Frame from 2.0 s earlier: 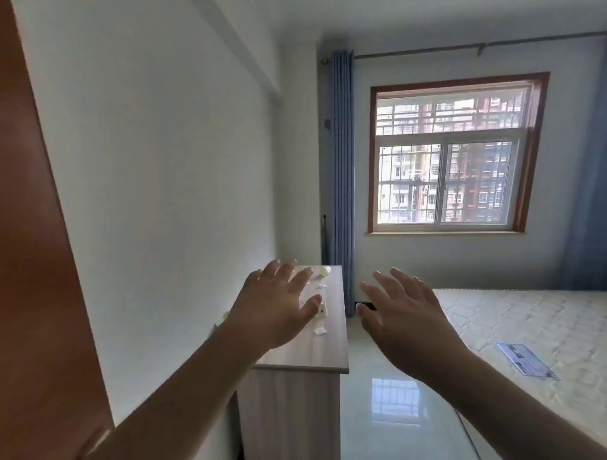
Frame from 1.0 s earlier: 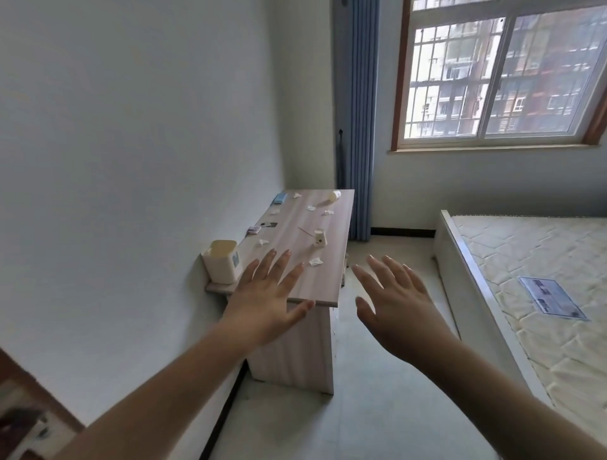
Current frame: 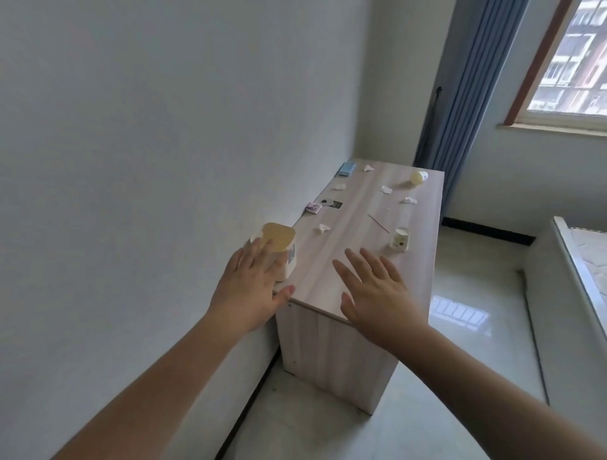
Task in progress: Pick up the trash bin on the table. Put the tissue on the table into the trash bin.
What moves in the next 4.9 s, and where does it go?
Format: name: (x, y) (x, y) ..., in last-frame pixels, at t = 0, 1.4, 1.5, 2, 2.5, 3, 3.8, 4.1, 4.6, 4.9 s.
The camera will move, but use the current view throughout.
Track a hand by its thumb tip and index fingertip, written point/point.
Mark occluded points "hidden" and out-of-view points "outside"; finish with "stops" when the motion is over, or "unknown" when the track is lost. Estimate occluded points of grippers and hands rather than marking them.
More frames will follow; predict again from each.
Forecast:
small cream trash bin: (279, 248) (279, 248) (279, 248) (275, 247) (287, 243) (299, 254) (310, 260) (333, 256) (357, 254) (357, 252)
left hand: (292, 280)/(285, 243) (258, 254)/(254, 246) (259, 254)/(253, 247) (262, 248)/(250, 252) (276, 244)/(264, 243) (266, 223)/(273, 239) (292, 238)/(291, 246) (316, 236)/(315, 245) (343, 237)/(341, 244) (344, 240)/(342, 244)
right hand: (340, 289)/(335, 255) (286, 239)/(289, 222) (288, 239)/(291, 224) (286, 235)/(291, 232) (302, 242)/(302, 233) (315, 246)/(312, 234) (324, 251)/(325, 240) (355, 237)/(346, 238) (400, 271)/(403, 265) (393, 276)/(389, 263)

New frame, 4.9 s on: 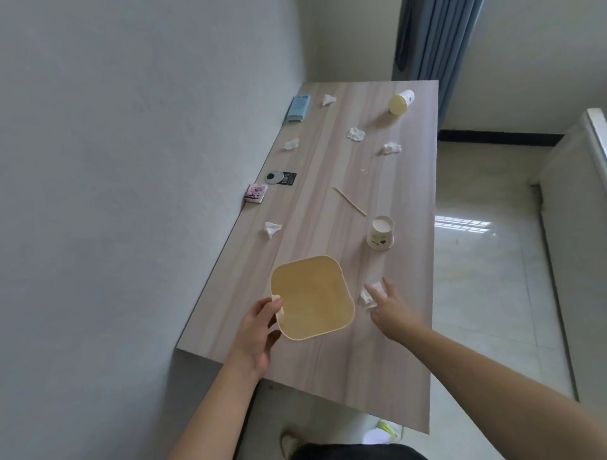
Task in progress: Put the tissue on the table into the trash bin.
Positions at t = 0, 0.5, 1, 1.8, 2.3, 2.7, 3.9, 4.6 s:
small cream trash bin: (312, 297) (315, 308) (317, 326) (415, 380) outside outside (524, 181) (440, 224)
crumpled white tissue: (370, 296) (380, 320) (355, 303) hidden hidden hidden hidden hidden
left hand: (281, 302)/(283, 301) (284, 313)/(284, 313) (284, 320)/(286, 317) (379, 365)/(378, 350) outside/(580, 412) (589, 371)/(576, 365) (500, 182)/(476, 193) (426, 246)/(418, 253)
right hand: (375, 309)/(368, 282) (390, 319)/(390, 321) (360, 311)/(351, 300) (458, 401)/(441, 380) outside outside (564, 177)/(553, 157) (447, 196)/(427, 183)

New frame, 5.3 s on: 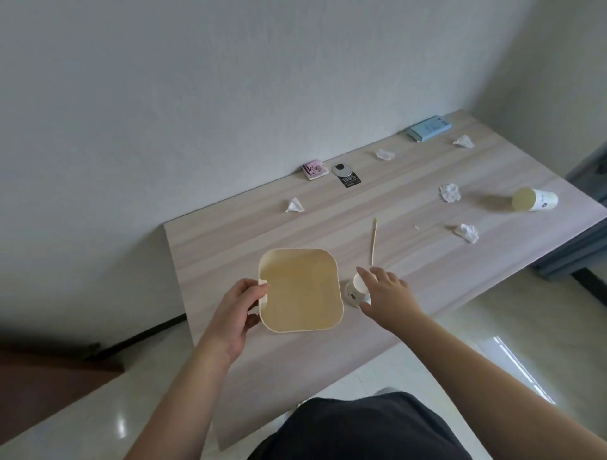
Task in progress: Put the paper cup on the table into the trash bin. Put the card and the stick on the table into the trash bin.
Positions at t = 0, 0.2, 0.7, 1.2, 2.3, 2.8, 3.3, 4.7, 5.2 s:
small cream trash bin: (301, 289) (299, 281) (307, 264) (307, 268) (306, 273) (296, 271) (287, 276) (285, 225) (298, 222)
white printed paper cup: (357, 290) (357, 290) (358, 281) (367, 205) (333, 255) (304, 273) (290, 294) (296, 237) (309, 233)
left hand: (267, 288)/(266, 290) (267, 279)/(266, 282) (280, 267)/(277, 270) (279, 276)/(278, 281) (281, 275)/(276, 281) (274, 273)/(267, 279) (262, 276)/(255, 284) (263, 236)/(259, 241) (280, 230)/(275, 236)
right hand: (360, 298)/(360, 264) (358, 296)/(353, 262) (360, 280)/(360, 260) (381, 214)/(359, 212) (331, 260)/(318, 212) (302, 296)/(290, 247) (296, 301)/(287, 268) (310, 212)/(288, 205) (316, 217)/(306, 212)

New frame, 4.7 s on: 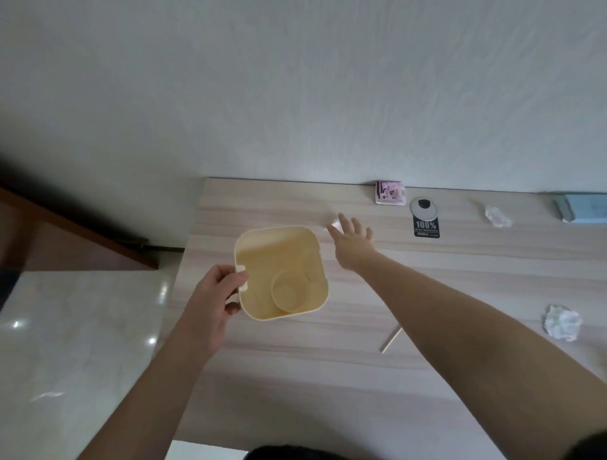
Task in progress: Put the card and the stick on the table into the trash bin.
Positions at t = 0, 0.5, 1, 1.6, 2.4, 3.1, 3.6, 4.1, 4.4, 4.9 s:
small cream trash bin: (282, 272) (303, 272) (326, 253) (329, 246) (330, 268) (335, 316) (306, 329) (329, 322) (333, 313) (358, 310)
white printed paper cup: (290, 290) (312, 290) (334, 269) (335, 259) (337, 284) (333, 337) (308, 351) (331, 343) (342, 331) (366, 328)
small crumpled white tissue: (336, 225) (347, 237) (388, 188) hidden hidden hidden hidden hidden hidden hidden
pink card pack: (390, 193) (390, 193) (390, 193) (390, 186) (374, 239) (317, 310) (287, 327) (311, 320) (322, 309) (345, 309)
thin wooden stick: (393, 339) (393, 339) (393, 339) (393, 339) (393, 339) (393, 339) (393, 339) (393, 339) (414, 310) (428, 308)
left hand: (245, 275)/(241, 276) (272, 275)/(268, 275) (298, 254)/(293, 255) (300, 246)/(296, 249) (303, 270)/(296, 268) (307, 315)/(298, 309) (272, 321)/(267, 320) (295, 314)/(290, 313) (297, 310)/(297, 307) (328, 310)/(322, 306)
right hand: (347, 246)/(329, 223) (353, 254)/(346, 241) (378, 215)/(385, 196) (394, 203)/(382, 193) (390, 242)/(395, 221) (345, 310)/(329, 289) (382, 357)/(382, 335) (396, 349)/(402, 351) (408, 336)/(414, 328) (435, 341)/(435, 333)

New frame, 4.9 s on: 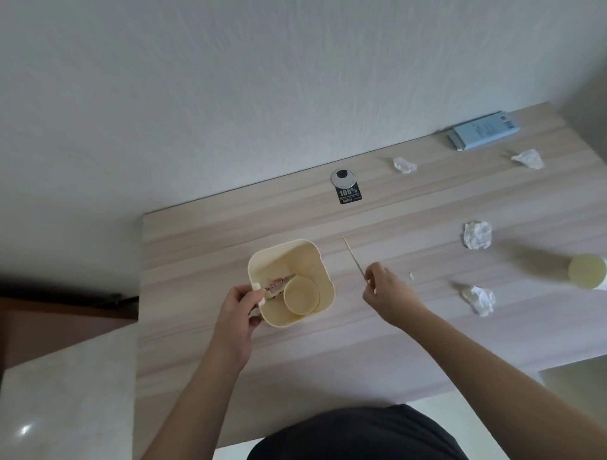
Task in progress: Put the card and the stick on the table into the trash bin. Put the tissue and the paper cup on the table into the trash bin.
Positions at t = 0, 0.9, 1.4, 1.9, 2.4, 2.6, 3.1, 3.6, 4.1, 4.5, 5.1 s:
small cream trash bin: (291, 283) (279, 310) (309, 302) (380, 264) (370, 272) (380, 270) (384, 268) (430, 261) (431, 252) (427, 248) (421, 260)
white printed paper cup: (302, 295) (275, 330) (318, 318) (392, 279) (381, 283) (391, 282) (395, 280) (438, 274) (439, 264) (436, 262) (429, 271)
pink card pack: (279, 285) (256, 316) (290, 306) (375, 263) (365, 265) (376, 264) (382, 262) (430, 252) (430, 243) (426, 241) (418, 252)
thin wooden stick: (357, 261) (323, 306) (298, 340) (374, 302) (368, 305) (377, 304) (381, 300) (426, 292) (428, 283) hidden hidden
crumpled white tissue: (479, 300) (479, 300) (479, 300) (479, 300) (479, 300) (479, 300) (477, 300) (475, 300) (476, 288) (471, 248) (480, 231)
left hand: (263, 291)/(259, 290) (250, 316)/(244, 315) (272, 310)/(275, 302) (346, 269)/(343, 267) (340, 279)/(334, 276) (352, 277)/(344, 274) (357, 273)/(348, 270) (403, 261)/(391, 258) (406, 252)/(392, 251) (402, 252)/(388, 251) (398, 264)/(381, 262)
right hand: (370, 287)/(369, 280) (278, 344)/(275, 341) (401, 283)/(396, 284) (425, 283)/(425, 271) (413, 274)/(413, 274) (420, 274)/(420, 277) (453, 277)/(454, 279) (484, 299)/(482, 291) (484, 279)/(484, 282) (476, 240)/(480, 241) (487, 229)/(495, 229)

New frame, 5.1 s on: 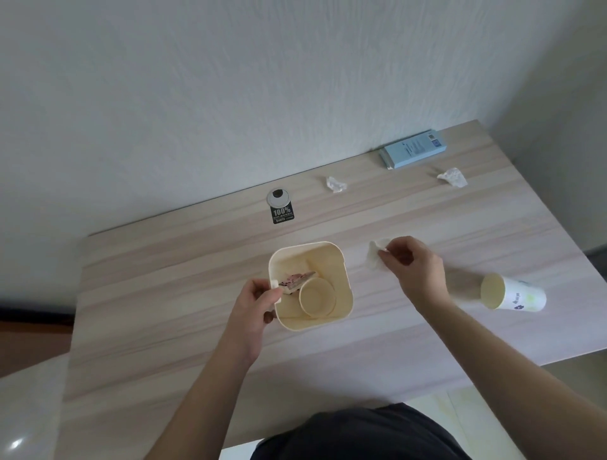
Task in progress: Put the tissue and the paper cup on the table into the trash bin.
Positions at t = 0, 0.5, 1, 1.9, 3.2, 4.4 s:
small cream trash bin: (310, 285) (300, 317) (269, 341) (366, 310) (429, 302) (360, 316)
white printed paper cup: (317, 297) (293, 326) (267, 357) (369, 326) (440, 316) hidden
pink card pack: (296, 281) (277, 305) (252, 337) (349, 306) (416, 300) (344, 316)
crumpled white tissue: (378, 254) (277, 323) hidden hidden hidden hidden
round crumpled white tissue: (385, 248) (283, 317) hidden hidden hidden hidden
white paper cup with logo: (513, 294) (513, 294) (513, 294) (513, 294) (504, 281) (370, 330)
left hand: (282, 292)/(276, 288) (271, 320)/(264, 319) (240, 346)/(238, 340) (331, 309)/(329, 302) (401, 302)/(390, 301) (335, 320)/(324, 316)
right hand: (382, 253)/(389, 253) (285, 312)/(286, 311) (264, 326)/(260, 316) (456, 299)/(446, 293) (491, 310)/(503, 236) (368, 328)/(367, 293)

